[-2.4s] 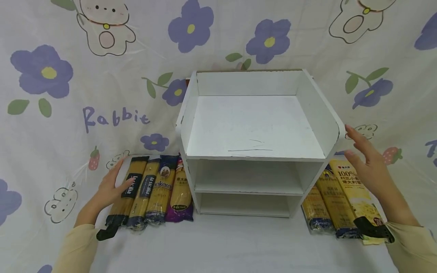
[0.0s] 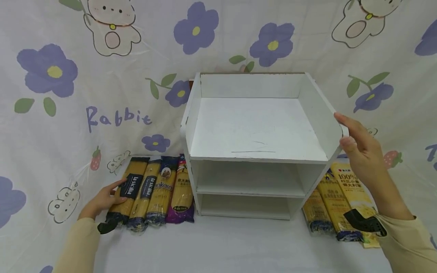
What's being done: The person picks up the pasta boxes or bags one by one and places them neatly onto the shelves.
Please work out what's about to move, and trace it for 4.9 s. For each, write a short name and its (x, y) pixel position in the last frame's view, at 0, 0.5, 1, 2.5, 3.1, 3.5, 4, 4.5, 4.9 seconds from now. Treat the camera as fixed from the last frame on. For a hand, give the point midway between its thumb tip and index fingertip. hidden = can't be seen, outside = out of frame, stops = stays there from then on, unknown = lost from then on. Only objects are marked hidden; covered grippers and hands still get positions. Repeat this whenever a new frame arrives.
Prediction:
navy La Sicilia spaghetti bag: (128, 190) (127, 190) (128, 190) (133, 166) (136, 151) (141, 145) (155, 141) (180, 147) (191, 155)
left hand: (138, 184) (139, 184) (139, 185) (144, 170) (147, 161) (152, 160) (166, 163) (188, 172) (197, 177)

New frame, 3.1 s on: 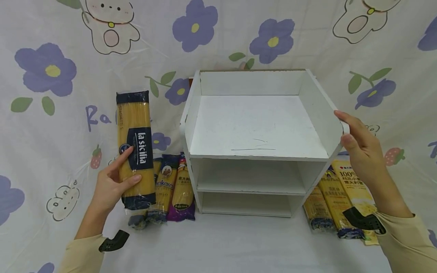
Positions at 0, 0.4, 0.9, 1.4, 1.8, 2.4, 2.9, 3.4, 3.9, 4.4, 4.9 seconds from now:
navy La Sicilia spaghetti bag: (136, 149) (141, 144) (154, 140) (180, 145) (191, 153) (199, 164) (205, 169) (205, 170) (205, 172) (202, 169) (203, 165)
left hand: (148, 160) (152, 159) (166, 161) (188, 171) (198, 175) (205, 182) (210, 185) (211, 183) (210, 179) (201, 175) (204, 185)

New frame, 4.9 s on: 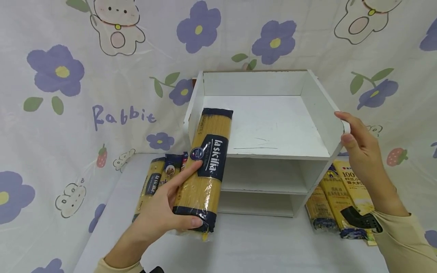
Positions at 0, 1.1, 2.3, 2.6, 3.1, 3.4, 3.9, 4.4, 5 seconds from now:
navy La Sicilia spaghetti bag: (206, 164) (210, 139) (211, 133) (211, 132) (212, 126) stops
left hand: (207, 182) (208, 158) (208, 160) (219, 186) (223, 171) (223, 167) (169, 169) (155, 179) (158, 186)

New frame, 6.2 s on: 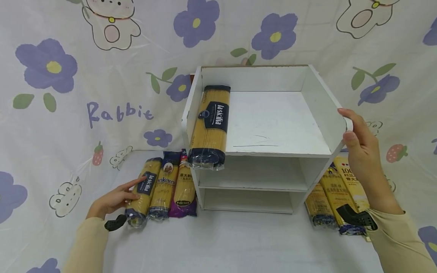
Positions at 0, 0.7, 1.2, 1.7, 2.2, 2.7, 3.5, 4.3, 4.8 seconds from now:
blue La Sicilia spaghetti bag with bold lettering: (144, 191) (143, 193) (141, 188) (143, 173) (144, 158) (149, 155) (159, 146) (221, 151) (254, 163)
left hand: (152, 182) (153, 186) (154, 182) (154, 170) (156, 159) (158, 156) (171, 158) (227, 163) (258, 175)

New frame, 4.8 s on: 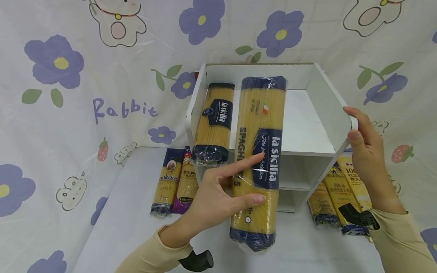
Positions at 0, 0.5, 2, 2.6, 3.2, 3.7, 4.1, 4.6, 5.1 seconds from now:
blue La Sicilia spaghetti bag with bold lettering: (258, 161) (262, 167) (261, 166) (263, 161) (262, 155) (262, 155) (262, 147) (261, 147) (261, 141)
left hand: (261, 173) (266, 178) (266, 181) (263, 177) (260, 172) (260, 171) (260, 170) (264, 175) (266, 178)

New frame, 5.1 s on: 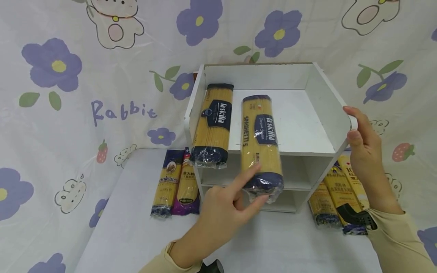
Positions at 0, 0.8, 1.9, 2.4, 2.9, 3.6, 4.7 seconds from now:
blue La Sicilia spaghetti bag with bold lettering: (260, 141) (259, 135) (258, 121) stops
left hand: (265, 179) (273, 188) (251, 213) (175, 182) (172, 183) (174, 183) (175, 180)

